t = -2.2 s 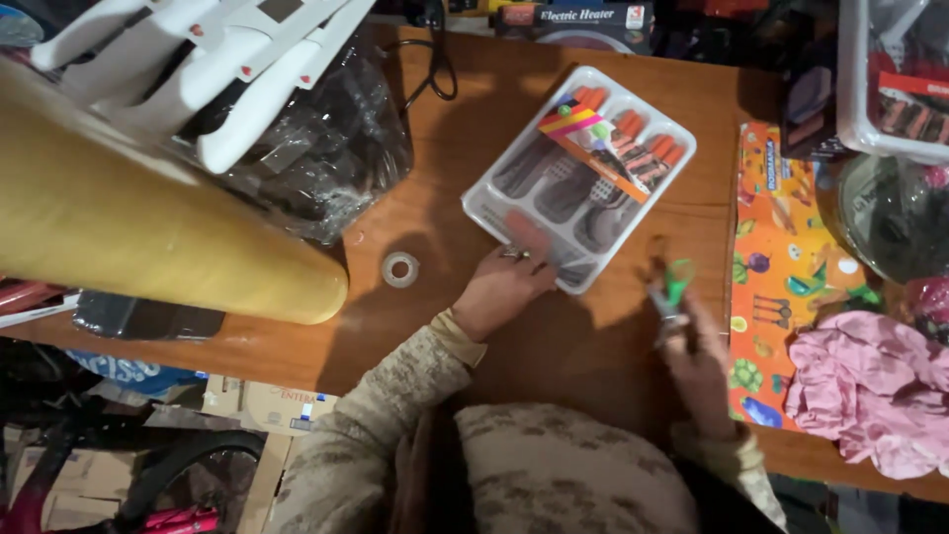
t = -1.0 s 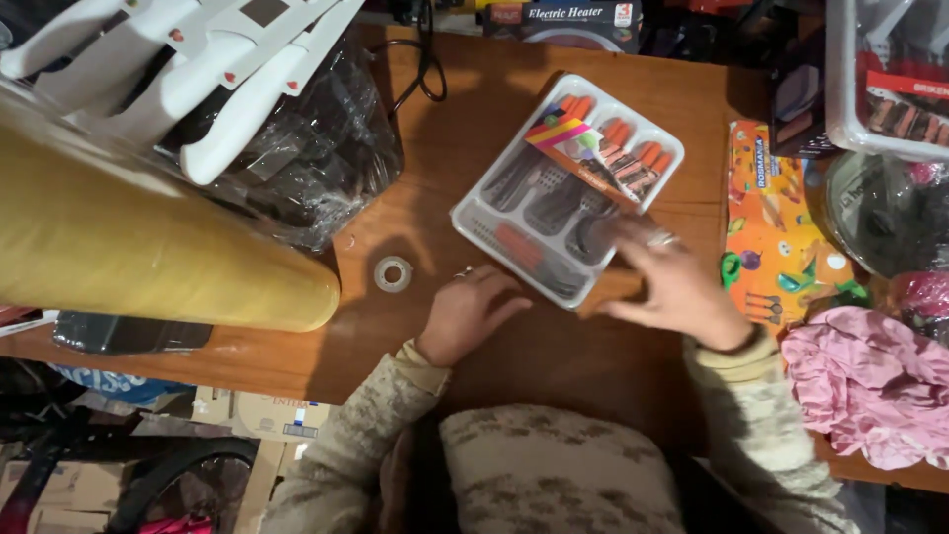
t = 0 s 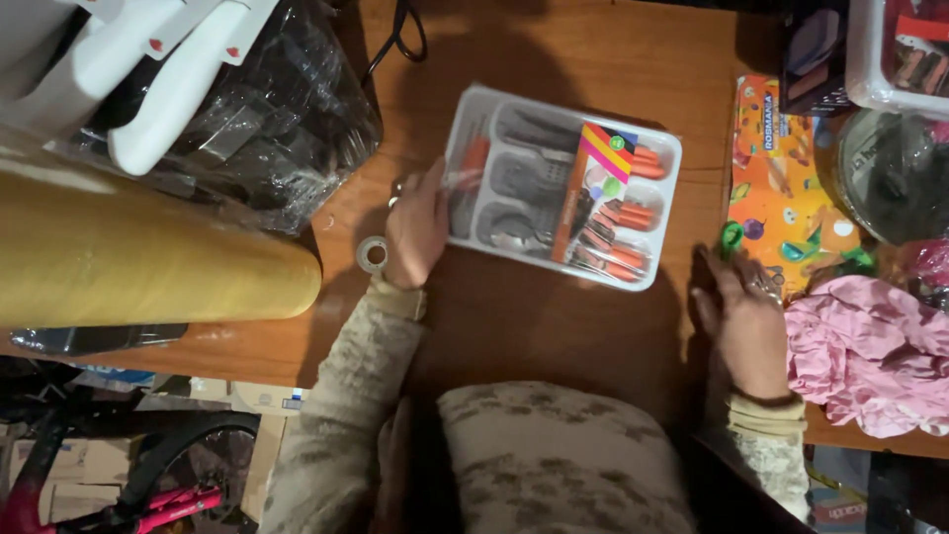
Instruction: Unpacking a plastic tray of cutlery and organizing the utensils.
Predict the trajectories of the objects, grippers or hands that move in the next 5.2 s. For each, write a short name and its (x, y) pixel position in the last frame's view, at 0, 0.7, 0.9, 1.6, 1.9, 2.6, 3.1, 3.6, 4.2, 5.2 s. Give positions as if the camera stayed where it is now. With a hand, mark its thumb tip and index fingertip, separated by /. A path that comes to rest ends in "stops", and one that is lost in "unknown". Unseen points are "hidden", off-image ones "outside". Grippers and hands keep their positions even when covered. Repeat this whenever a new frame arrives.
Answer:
white plastic cutlery tray: (560, 187) (554, 180) (548, 177) (555, 218) (548, 215) (556, 216) (557, 215) (555, 214) (571, 216) (565, 186)
clear plastic film: (560, 187) (554, 180) (548, 177) (555, 218) (548, 215) (556, 216) (557, 215) (555, 214) (571, 216) (565, 186)
colourful cardboard label: (596, 197) (592, 191) (589, 190) (562, 254) (559, 254) (559, 258) (560, 257) (558, 258) (552, 251) (526, 180)
left hand: (444, 192)/(441, 156) (536, 285)/(531, 228) (524, 291)/(512, 242) (516, 262)/(477, 195) (535, 359)/(542, 283) (530, 347)/(543, 279) (531, 345)/(546, 277) (534, 343)/(541, 279) (507, 304)/(514, 243) (525, 289)/(521, 225)
right hand: (693, 288)/(712, 246) (659, 252)/(687, 209) (625, 257)/(641, 205) (572, 366)/(562, 332) (607, 329)/(609, 294) (628, 309)/(646, 282) (631, 300)/(651, 318) (630, 309)/(641, 317) (599, 352)/(598, 345) (560, 274)/(570, 267)

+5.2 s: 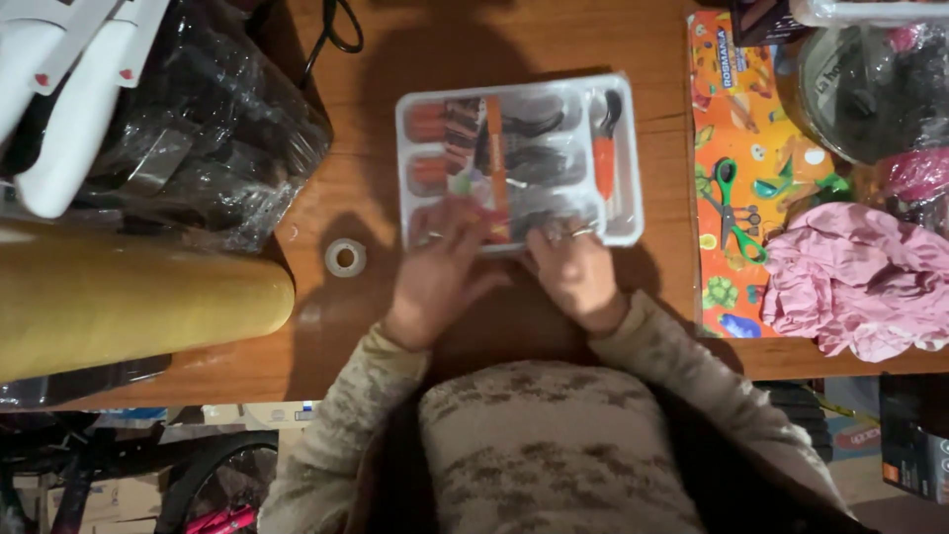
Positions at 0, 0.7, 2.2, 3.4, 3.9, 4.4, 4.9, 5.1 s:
white plastic cutlery tray: (519, 166) (503, 194) (496, 201) (495, 196) (482, 171) (473, 153) (478, 190) (488, 207)
green-handled scissors: (728, 214) (724, 202) (643, 180) (630, 184) (602, 236) (583, 270) (699, 238) (708, 229)
clear plastic film: (519, 166) (503, 194) (496, 201) (495, 196) (482, 171) (473, 153) (478, 190) (488, 207)
colourful cardboard label: (477, 166) (462, 189) (438, 190) (437, 186) (423, 171) (415, 161) (432, 189) (445, 206)
left hand: (496, 275)/(480, 212) (539, 293)/(554, 268) (516, 290)/(523, 278) (517, 290)/(524, 274) (511, 264)/(513, 251) (515, 245)/(512, 229) (530, 273)/(534, 263) (542, 290)/(549, 278)
right hand: (529, 255)/(538, 247) (715, 209)/(732, 207) (642, 165)/(658, 138) (622, 187)/(642, 151) (599, 248)/(616, 200) (583, 285)/(601, 233) (690, 249)/(719, 211) (692, 241)/(726, 207)

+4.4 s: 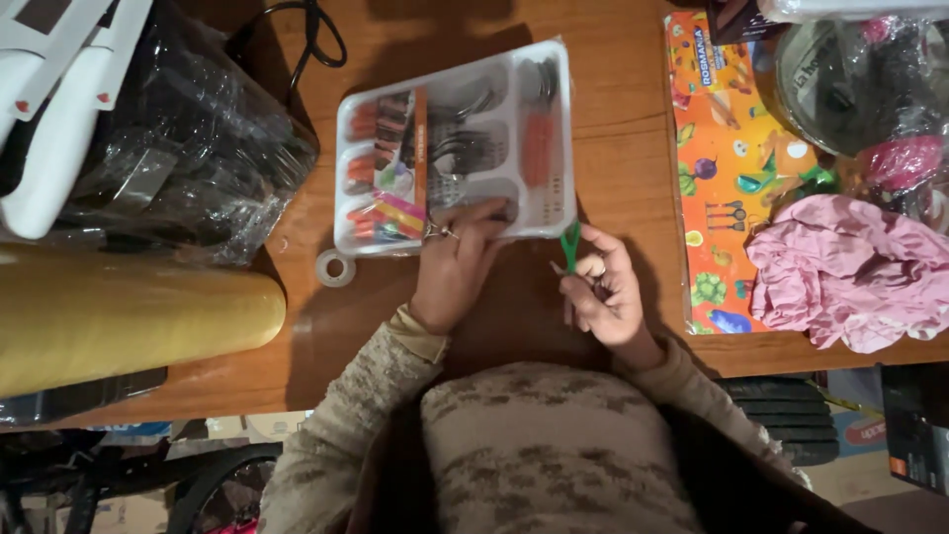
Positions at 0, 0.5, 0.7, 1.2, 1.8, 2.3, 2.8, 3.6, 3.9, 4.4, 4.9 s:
white plastic cutlery tray: (457, 153) (464, 190) (475, 206) (482, 204) (531, 225) (528, 216) (530, 220) (521, 232) (522, 243) stops
green-handled scissors: (569, 264) (685, 228) (692, 219) (696, 242) stops
clear plastic film: (457, 153) (464, 190) (475, 206) (482, 203) (532, 217) (535, 207) (534, 213) (502, 200) (481, 148) (505, 109) (514, 144)
colourful cardboard label: (399, 163) (418, 191) (433, 207) (439, 211) (492, 229) (487, 220) (486, 224) (479, 242) (481, 254) (482, 263) (480, 236)
left hand: (503, 242)/(498, 227) (519, 270)/(522, 260) (532, 286)/(538, 275) (452, 293)/(414, 239) (468, 306)/(462, 284) (451, 277)/(444, 272) (452, 312)/(438, 287) (394, 216)/(388, 211) (411, 86)/(400, 82) (478, 104)/(445, 38) (538, 342)/(539, 262)
right hand: (573, 280)/(588, 227) (677, 241)/(704, 202) (679, 232)/(710, 197) (582, 285)/(577, 262) (639, 270)/(646, 264) (599, 270)/(609, 252) (551, 308)/(521, 280) (555, 319)/(523, 298) (561, 332)/(525, 311) (577, 302)/(569, 267) (602, 183)/(613, 137)

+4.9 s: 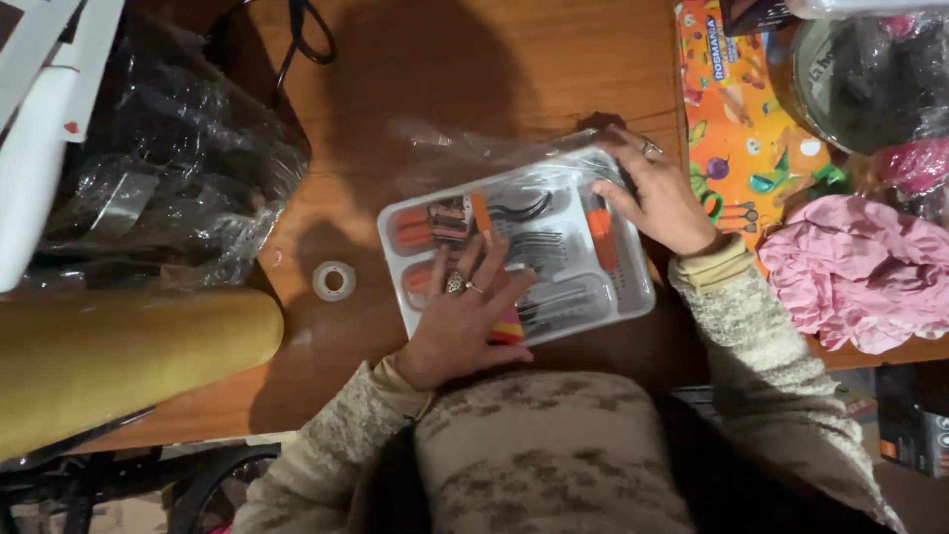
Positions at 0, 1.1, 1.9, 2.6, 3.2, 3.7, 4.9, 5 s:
white plastic cutlery tray: (516, 255) (516, 255) (514, 230) (541, 174) (550, 170) (535, 176) stops
clear plastic film: (504, 148) (508, 116) (474, 113) (397, 118) (372, 196) stops
colourful cardboard label: (469, 245) (472, 253) (474, 242) (525, 215) (564, 204) (548, 216) stops
left hand: (530, 355)/(531, 274) (517, 358)/(532, 283) (447, 214)/(426, 169) (445, 236)/(429, 229) (511, 293)/(476, 195) (513, 293)/(464, 182) (496, 283)/(451, 190) (492, 282)/(450, 191)
right hand: (597, 188)/(608, 140) (661, 73)/(657, 40) (560, 338)/(562, 322) (603, 201)/(614, 175) (524, 240)/(529, 179) (499, 234)/(504, 199) (581, 208)/(592, 171) (601, 214)/(616, 178)

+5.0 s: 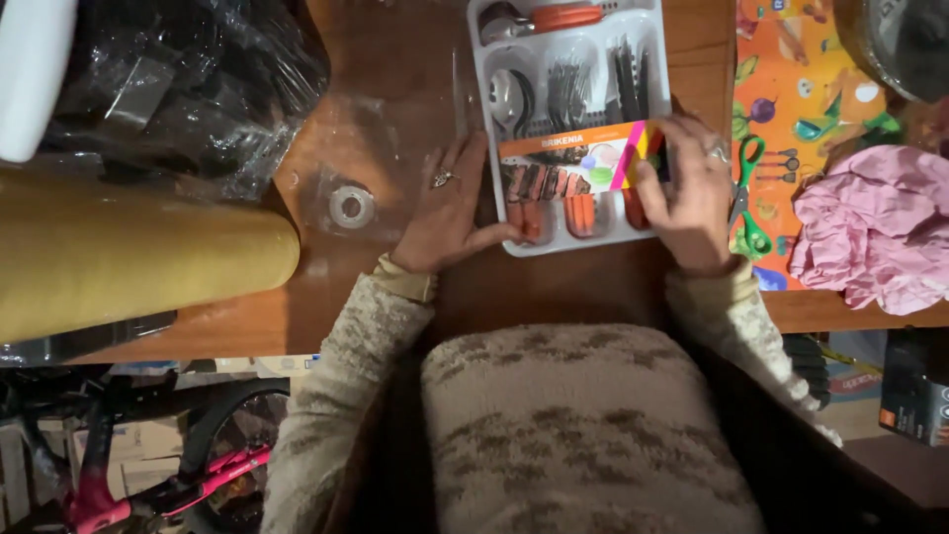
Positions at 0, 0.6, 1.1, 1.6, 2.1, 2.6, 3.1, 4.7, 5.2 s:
white plastic cutlery tray: (574, 114) (576, 122) (589, 131) (624, 131) (603, 141) (539, 136) (493, 131) (523, 159) (525, 164)
clear plastic film: (389, 148) (389, 148) (389, 148) (389, 148) (389, 148) (463, 163) (899, 141) hidden hidden
colourful cardboard label: (578, 160) (582, 166) (588, 172) (618, 172) (598, 187) (540, 189) (501, 184) (528, 209) (528, 215)
left hand: (518, 237)/(476, 137) (519, 231)/(483, 153) (519, 238)/(486, 162) (522, 235)/(500, 173) (513, 200)/(526, 190) (461, 210)/(480, 199) (420, 216)/(440, 197) (456, 228)/(471, 207) (458, 232)/(472, 208)
right hand: (641, 166)/(661, 124) (673, 179)/(680, 176) (682, 189)/(685, 187) (704, 204)/(707, 199) (684, 221)/(687, 214) (680, 203)/(671, 177) outside unknown

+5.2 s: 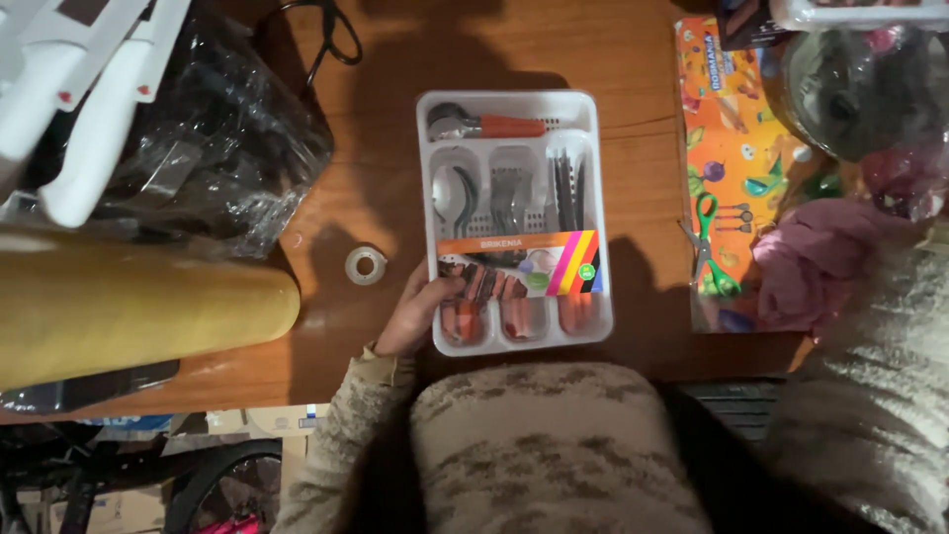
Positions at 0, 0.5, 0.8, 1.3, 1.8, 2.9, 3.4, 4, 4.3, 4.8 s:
colourful cardboard label: (517, 267) (516, 261) (518, 262) (520, 265) (529, 263) (534, 246) (537, 245) (536, 244) (542, 248) (550, 239)
left hand: (454, 284)/(466, 262) (458, 277)/(468, 255) (463, 277)/(462, 262) (469, 283)/(454, 259) (470, 287)/(452, 254) (470, 301)/(462, 257) (493, 286)/(531, 252) (490, 300)/(522, 266) (499, 305)/(537, 262) (499, 309)/(537, 260)

